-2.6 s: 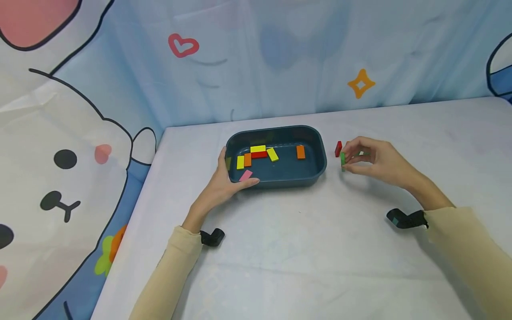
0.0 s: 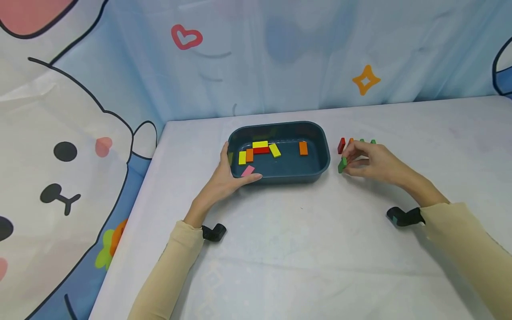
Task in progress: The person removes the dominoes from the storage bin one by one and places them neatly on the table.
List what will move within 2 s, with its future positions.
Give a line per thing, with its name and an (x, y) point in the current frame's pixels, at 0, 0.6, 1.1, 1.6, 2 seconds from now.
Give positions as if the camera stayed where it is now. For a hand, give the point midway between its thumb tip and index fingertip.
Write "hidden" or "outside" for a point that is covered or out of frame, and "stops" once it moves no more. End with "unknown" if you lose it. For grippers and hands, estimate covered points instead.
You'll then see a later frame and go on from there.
right hand: (356, 166) (354, 166) (359, 166) (358, 151) (317, 120)

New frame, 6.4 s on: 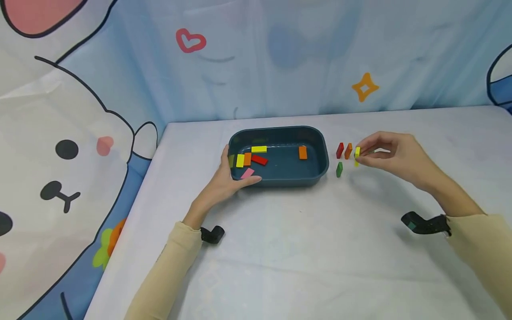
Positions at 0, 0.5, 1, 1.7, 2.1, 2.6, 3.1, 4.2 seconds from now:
yellow domino: (357, 156) (353, 171) (349, 171) (350, 171) (350, 170) (351, 170) (351, 170) hidden
right hand: (369, 155) (365, 168) (361, 169) (363, 170) (363, 170) (366, 172) (373, 165) (276, 147)

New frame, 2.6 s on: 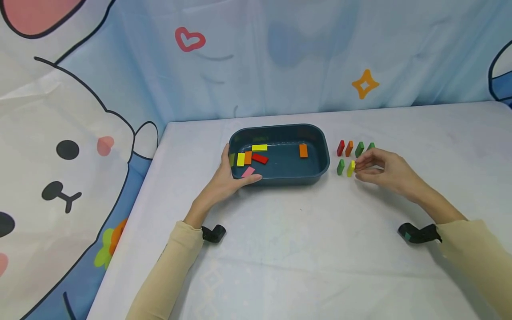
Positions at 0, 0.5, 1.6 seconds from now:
right hand: (367, 170) (374, 163) (276, 145)

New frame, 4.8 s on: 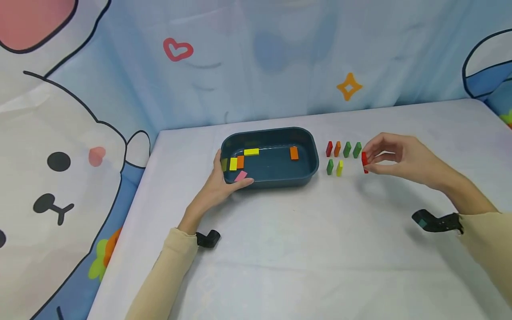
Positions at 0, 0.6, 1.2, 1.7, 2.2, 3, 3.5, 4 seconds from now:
red domino: (365, 162) (355, 166) (351, 166) stops
right hand: (376, 161) (366, 165) (362, 167) (363, 166) (363, 166) (367, 168) (381, 158) (324, 136)

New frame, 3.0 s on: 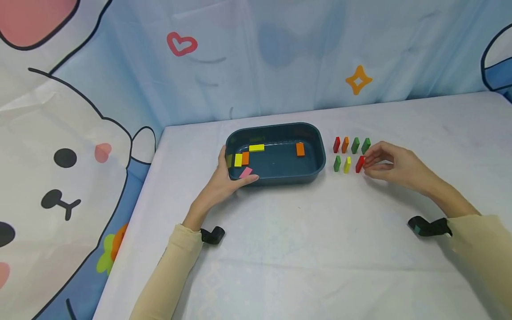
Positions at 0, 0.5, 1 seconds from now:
right hand: (376, 166) (392, 155) (331, 132)

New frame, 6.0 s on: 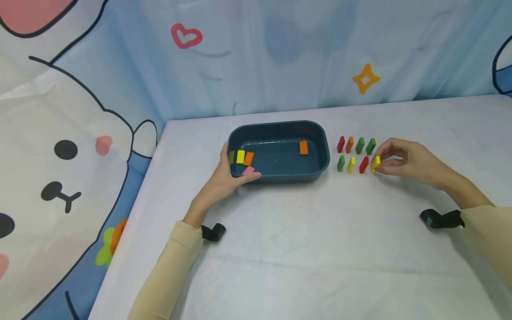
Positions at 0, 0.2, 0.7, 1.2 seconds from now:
right hand: (387, 164) (387, 164) (391, 163) (395, 152)

